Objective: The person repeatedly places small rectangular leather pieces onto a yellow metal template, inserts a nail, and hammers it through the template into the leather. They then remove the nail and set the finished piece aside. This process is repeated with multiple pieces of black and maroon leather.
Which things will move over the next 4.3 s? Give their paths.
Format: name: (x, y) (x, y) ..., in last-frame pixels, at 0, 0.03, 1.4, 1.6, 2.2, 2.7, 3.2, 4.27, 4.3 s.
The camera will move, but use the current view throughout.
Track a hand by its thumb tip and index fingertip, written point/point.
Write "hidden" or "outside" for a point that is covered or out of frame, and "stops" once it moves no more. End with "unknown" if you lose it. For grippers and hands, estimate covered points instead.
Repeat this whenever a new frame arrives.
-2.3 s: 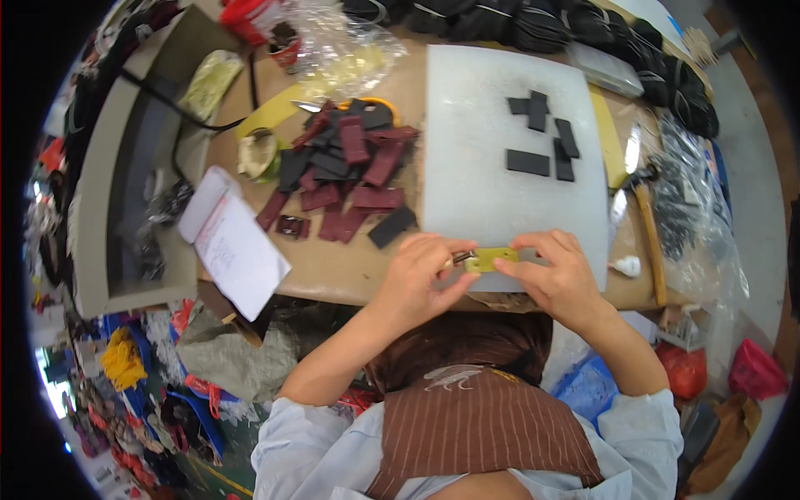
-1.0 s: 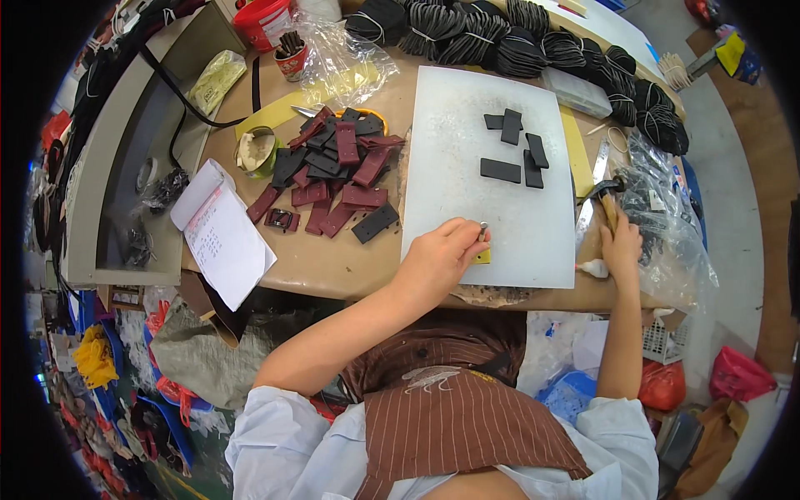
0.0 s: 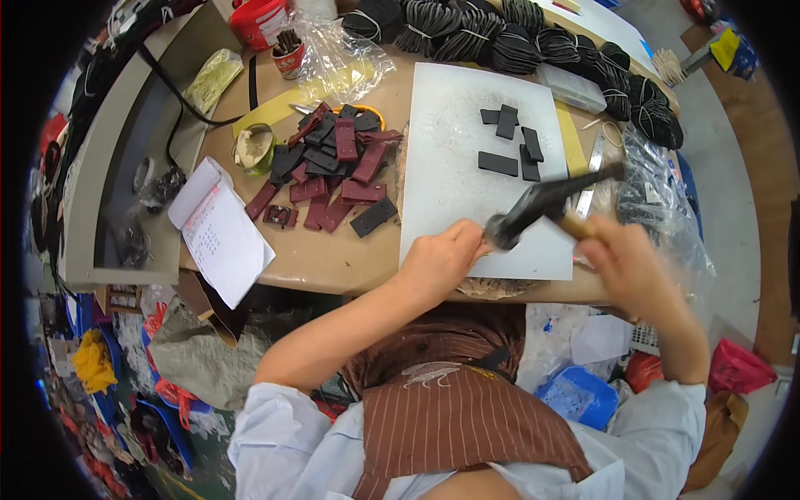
wooden-handled hammer: (572, 225) (586, 217) (755, 199) (544, 243) (614, 215) stops
yellow template with holes: hidden hidden (476, 246) (475, 245) (474, 243) (497, 208) (548, 203) stops
nail-like metal punch: (475, 230) (474, 230) (454, 229) (452, 229) (447, 230) (442, 181) hidden (455, 235) (456, 234)
black leather piece: hidden hidden hidden hidden (468, 258) (462, 213) (367, 152) stops
black leather piece: (498, 164) (498, 164) (498, 164) (498, 164) (498, 164) (498, 164) (498, 164) (480, 256) (480, 256)
black leather piece: (531, 144) (531, 144) (531, 144) (531, 144) (531, 144) (531, 144) (532, 146) (483, 249) (484, 249)
left hand: (487, 248)/(471, 244) (486, 245)/(469, 242) (464, 246)/(450, 243) (455, 243)/(443, 240) (445, 261)/(433, 240) (449, 230)/(438, 195) (472, 179)/(466, 160) (456, 272)/(438, 258) (456, 271)/(438, 257)
right hand: (599, 239)/(613, 239) (594, 238)/(608, 240) (772, 172)/(735, 166) (624, 208)/(603, 198) (504, 248)/(503, 215) (503, 219)/(494, 194) (526, 163)/(546, 156) (497, 269)/(495, 231) (497, 270)/(495, 231)

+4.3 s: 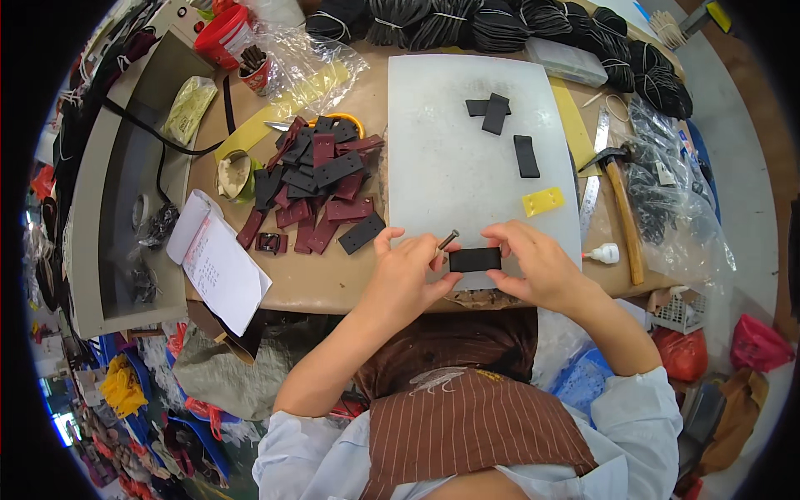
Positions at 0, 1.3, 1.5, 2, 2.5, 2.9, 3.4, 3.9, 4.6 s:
wooden-handled hammer: (621, 200) (621, 200) (621, 200) (621, 200) (621, 200) (621, 200) (716, 159) hidden (662, 224)
yellow template with holes: (542, 201) (477, 254) (474, 258) (476, 259) (473, 260) (489, 254) (489, 266) (493, 265) (497, 264)
nail-like metal punch: (448, 240) (455, 245) (447, 248) (449, 245) (433, 244) (476, 226) (500, 235) (494, 230) (507, 240)
left hand: (454, 278)/(430, 269) (458, 276)/(446, 258) (458, 279)/(456, 244) (454, 274)/(429, 270) (445, 261)/(440, 252) (483, 244)/(484, 239) (497, 248)/(489, 244) (503, 251)/(484, 250) (499, 252)/(482, 247)
right hand: (496, 274)/(488, 233) (470, 251)/(481, 248) (469, 254)/(481, 252) (511, 235)/(511, 221) (499, 278)/(489, 266) (519, 263)/(506, 246) (697, 161)/(683, 170) unknown

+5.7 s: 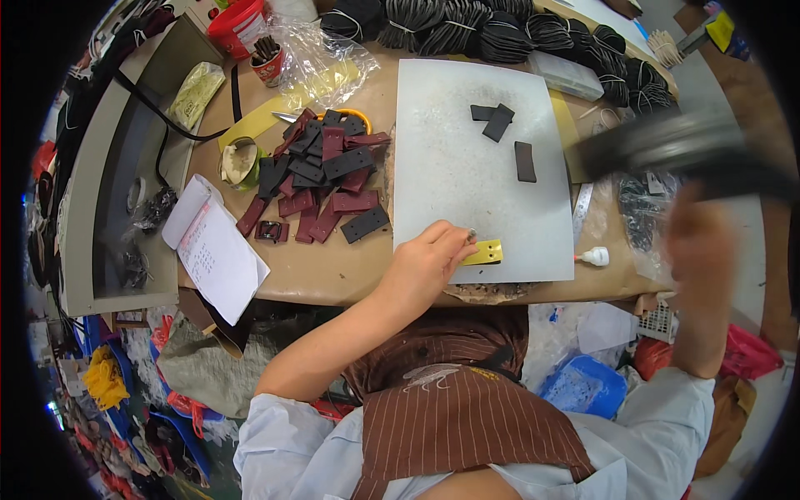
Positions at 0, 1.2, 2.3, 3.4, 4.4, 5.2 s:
wooden-handled hammer: (700, 194) (609, 207) stops
yellow template with holes: (480, 252) (470, 253) (500, 206) (500, 206) (463, 254) (459, 256)
nail-like metal punch: (470, 236) (451, 244) (448, 239) (427, 237) (431, 240) (428, 252)
black leather piece: (525, 161) (525, 161) (531, 170) (464, 254) hidden hidden
black leather piece: (498, 122) (498, 122) (462, 253) (464, 257) hidden hidden
left hand: (465, 248)/(453, 248) (449, 266)/(441, 239) (449, 275)/(441, 245) (440, 275)/(419, 264) (446, 276)/(425, 263) (433, 263)/(429, 247)
right hand: (706, 227)/(677, 208) (495, 267)/(488, 236) (542, 202)/(547, 179) (487, 270)/(482, 239) (458, 255)/(465, 250) (487, 271)/(484, 263)

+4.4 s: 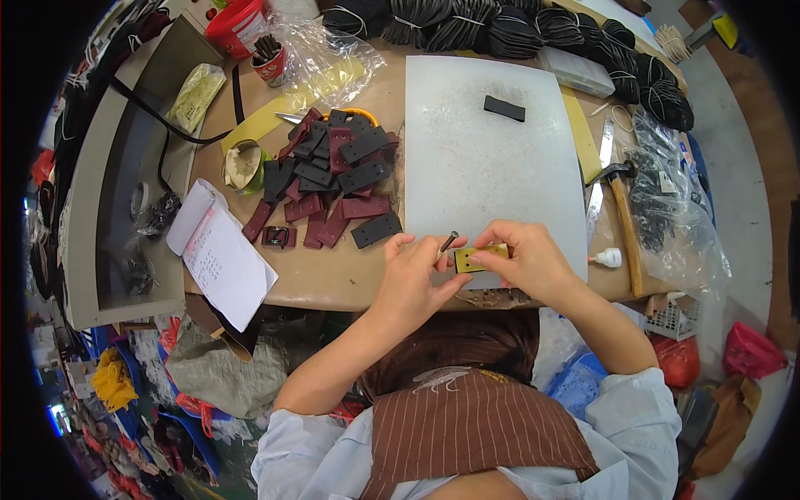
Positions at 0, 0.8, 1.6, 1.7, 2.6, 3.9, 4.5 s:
wooden-handled hammer: (625, 215) (625, 215) (634, 199) (670, 180) (630, 221) (779, 233) (657, 188)
nail-like metal punch: (448, 242) (444, 255) (489, 219) (498, 226) (483, 221) (476, 245) (456, 221)
left hand: (462, 279)/(441, 267) (449, 266)/(445, 250) (497, 240)/(488, 237) (501, 244)/(491, 239) (494, 246)/(478, 241) (475, 258)/(463, 257) (473, 241)/(460, 242)
right hand: (475, 259)/(482, 253) (503, 275)/(502, 267) (637, 204)/(640, 197) (671, 188)/(663, 186) (604, 244)/(615, 241) unknown

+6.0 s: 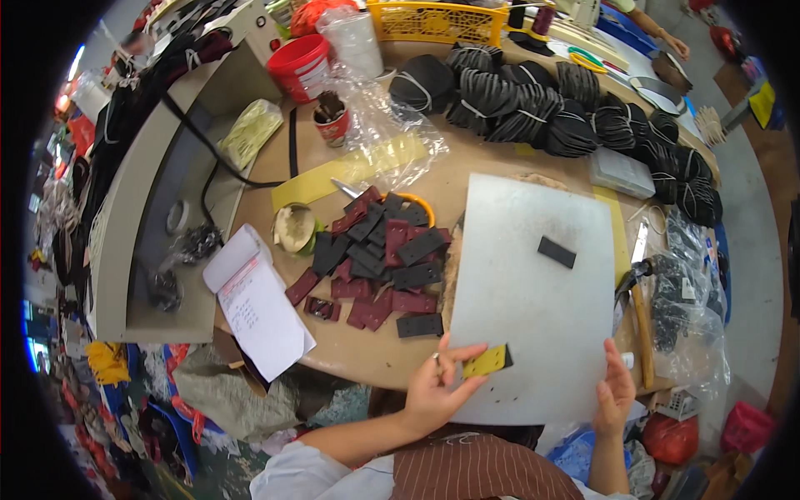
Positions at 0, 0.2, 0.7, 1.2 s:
yellow template with holes: (485, 361) (496, 326) (355, 287) (378, 273)
nail-like metal punch: (439, 366) (453, 332) (317, 301) hidden
white cutting board: (535, 297) (539, 274) (537, 281) (537, 281)
left hand: (482, 379)/(447, 376) (491, 346)/(455, 344) (363, 300)/(333, 310) (379, 281)/(357, 277)
right hand: (598, 384)/(606, 354) (601, 342)/(607, 315) (536, 301)/(528, 276) (559, 284)/(552, 263)

